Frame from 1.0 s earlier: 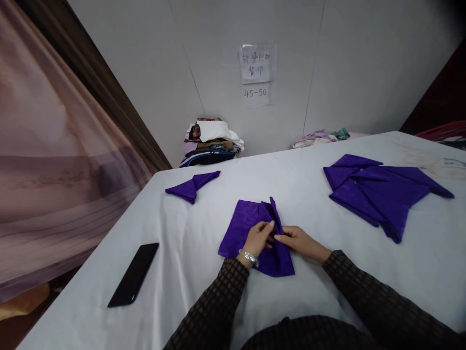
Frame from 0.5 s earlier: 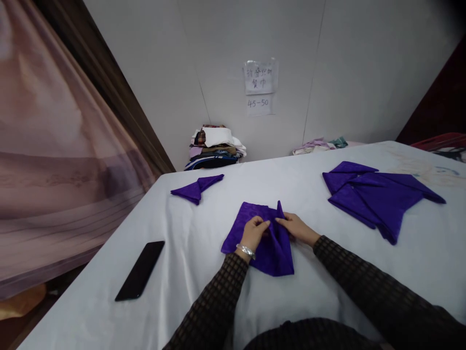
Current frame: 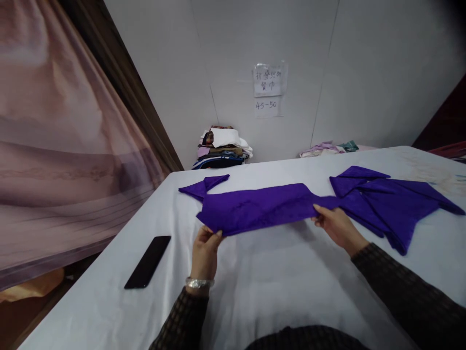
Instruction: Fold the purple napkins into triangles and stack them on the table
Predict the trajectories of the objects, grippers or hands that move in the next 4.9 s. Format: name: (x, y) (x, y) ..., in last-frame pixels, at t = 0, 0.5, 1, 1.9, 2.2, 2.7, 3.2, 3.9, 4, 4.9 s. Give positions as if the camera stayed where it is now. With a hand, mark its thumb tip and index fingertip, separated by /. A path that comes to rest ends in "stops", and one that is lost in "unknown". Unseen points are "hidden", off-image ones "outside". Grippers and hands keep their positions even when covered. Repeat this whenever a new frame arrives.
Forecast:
purple napkin: (261, 208) (265, 233) (271, 233) (269, 237) stops
left hand: (222, 232)/(214, 232) (201, 248)/(199, 241) (209, 255)/(210, 246) (245, 231)/(240, 219) (246, 231)/(240, 220) (237, 224)/(228, 215) (236, 225)/(223, 216) (244, 246)/(235, 229) (242, 248)/(232, 231) (218, 220)/(216, 218)
right hand: (313, 206)/(315, 208) (340, 234)/(338, 226) (335, 240)/(328, 233) (259, 232)/(258, 217) (298, 207)/(302, 199) (280, 237)/(277, 222) (289, 236)/(288, 220) (270, 271)/(263, 245) (281, 268)/(274, 244) (308, 207)/(308, 206)

